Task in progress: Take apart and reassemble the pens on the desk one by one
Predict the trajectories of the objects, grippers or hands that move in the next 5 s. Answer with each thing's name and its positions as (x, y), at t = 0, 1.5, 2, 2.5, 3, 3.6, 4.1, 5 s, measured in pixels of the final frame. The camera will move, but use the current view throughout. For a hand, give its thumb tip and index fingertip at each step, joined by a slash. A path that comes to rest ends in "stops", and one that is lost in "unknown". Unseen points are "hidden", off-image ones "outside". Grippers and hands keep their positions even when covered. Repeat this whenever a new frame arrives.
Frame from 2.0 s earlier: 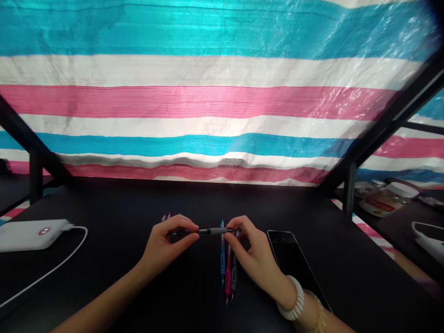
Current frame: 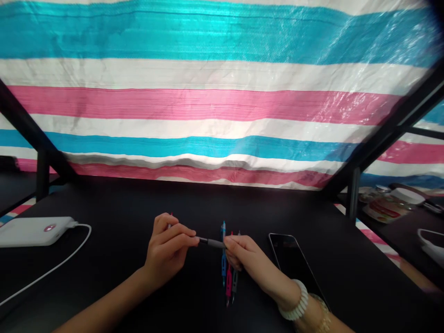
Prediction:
gray retractable pen: (205, 240) (191, 241) (187, 240) (187, 239) (185, 240) (177, 234) (171, 242) (176, 224)
blue retractable pen: (223, 254) (223, 254) (223, 254) (223, 254) (223, 254) (223, 254) (223, 254) (207, 256)
left hand: (191, 234)/(199, 244) (190, 217)/(185, 205) (190, 216)/(185, 205) (189, 215)/(183, 203) (190, 216)/(185, 205) (187, 213)/(182, 200) (179, 220)/(179, 213) (214, 263)/(223, 266)
right hand: (222, 234)/(238, 258) (218, 241)/(219, 264) (219, 238)/(220, 260) (220, 239)/(220, 260) (220, 238)/(221, 260) (221, 238)/(221, 259) (223, 237)/(223, 258) (239, 221)/(237, 238)

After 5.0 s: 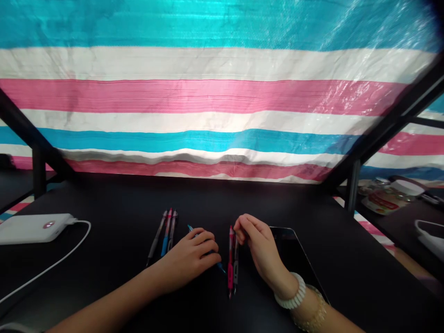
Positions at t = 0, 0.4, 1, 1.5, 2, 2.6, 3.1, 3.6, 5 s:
blue retractable pen: (207, 250) (207, 240) (210, 235) (210, 238) (209, 241) (208, 244) (210, 240) (209, 243) (210, 245)
left hand: (213, 256)/(223, 259) (203, 246)/(218, 250) (198, 237)/(211, 234) (203, 238)/(211, 233) (205, 237)/(208, 237) (199, 241)/(201, 250) (204, 237)/(209, 235) (205, 240)/(211, 238) (203, 245)/(201, 256)
right hand: (238, 215)/(237, 231) (217, 243)/(208, 237) (221, 239)/(214, 239) (224, 242)/(223, 253) (223, 245)/(225, 257) (226, 248)/(222, 256) (219, 242)/(220, 245) (220, 243)/(217, 257) (221, 245)/(219, 249)

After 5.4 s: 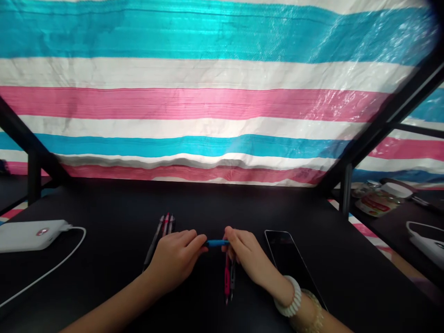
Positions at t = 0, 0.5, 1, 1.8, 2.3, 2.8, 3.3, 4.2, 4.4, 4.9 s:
blue retractable pen: (206, 243) (203, 241) (202, 241) (203, 237) (204, 238) (204, 235) (204, 234) (203, 233) (205, 233) (206, 230)
left hand: (205, 245)/(204, 243) (204, 246)/(204, 242) (202, 244)/(202, 240) (198, 242)/(201, 240) (198, 242)/(203, 239) (198, 239)/(202, 235) (196, 235)/(202, 230) (194, 233)/(196, 226) (194, 232)/(195, 227) (191, 229)/(189, 224)
right hand: (222, 231)/(221, 242) (219, 235)/(225, 245) (222, 229)/(228, 245) (223, 227)/(228, 241) (224, 223)/(230, 244) (226, 226)/(228, 231) (225, 225)/(227, 237) (223, 238)/(228, 237) (229, 240)/(232, 235) (235, 234)/(239, 232)

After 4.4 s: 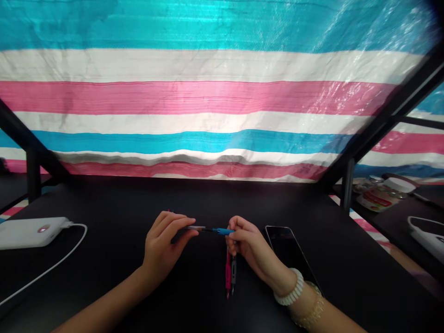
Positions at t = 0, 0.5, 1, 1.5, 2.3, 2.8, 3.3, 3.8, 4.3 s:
blue retractable pen: (205, 228) (206, 226) (207, 222) (208, 219) (208, 214) (207, 225) (206, 223) stops
left hand: (194, 228)/(195, 223) (191, 225)/(189, 219) (188, 222)/(181, 212) (181, 214)/(173, 208) (187, 218)/(179, 215) (191, 225)/(183, 219) (192, 223)/(186, 219) (193, 226)/(187, 223) (191, 222)/(185, 220)
right hand: (229, 235)/(233, 231) (235, 230)/(239, 227) (237, 229)/(241, 226) (240, 224)/(244, 224) (243, 223)/(248, 223) (232, 229)/(238, 228) (223, 225)/(231, 227) (226, 224)/(225, 224) (228, 223)/(228, 232)

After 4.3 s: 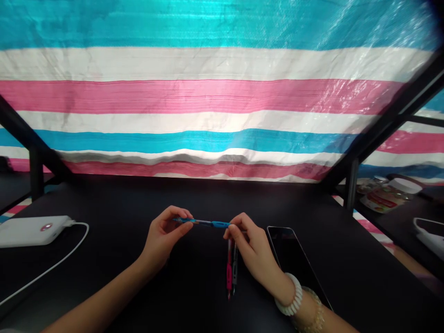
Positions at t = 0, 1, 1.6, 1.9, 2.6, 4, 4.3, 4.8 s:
blue retractable pen: (206, 222) (205, 222) (207, 226) (205, 229) (205, 232) (199, 237) (198, 238) (189, 239)
left hand: (192, 222)/(186, 220) (191, 222)/(185, 218) (193, 225)/(187, 221) (190, 228)/(187, 228) (186, 229)/(172, 235) (192, 219)/(184, 205) (192, 220)/(185, 210) (190, 214)/(186, 204)
right hand: (230, 223)/(230, 232) (226, 226)/(227, 223) (231, 223)/(238, 242) (228, 224)/(240, 244) (225, 225)/(241, 243) (209, 260)/(223, 272) (208, 261)/(219, 272) (217, 239)/(218, 261)

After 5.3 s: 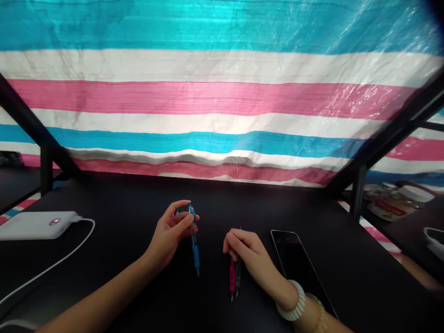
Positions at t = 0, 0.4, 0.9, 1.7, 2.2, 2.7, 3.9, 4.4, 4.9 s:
blue retractable pen: (194, 240) (195, 241) (188, 232) (179, 237) (186, 219) stops
pink retractable pen: (232, 265) (232, 265) (232, 265) (232, 265) (232, 265) (223, 263) (210, 236) (210, 239) (210, 243)
left hand: (195, 215)/(190, 204) (194, 214)/(190, 207) (190, 209)/(186, 200) (181, 215)/(185, 203) (216, 256)/(231, 254) (223, 268)/(226, 271) (204, 233)/(210, 232) (205, 233)/(205, 239) (198, 238)/(200, 249)
right hand: (224, 231)/(226, 255) (227, 229)/(227, 252) (228, 228)/(228, 251) (230, 228)/(230, 251) (240, 220)/(237, 240) (238, 220)/(237, 239) (224, 239)/(219, 250) (227, 244)/(224, 254) (227, 243)/(222, 252)

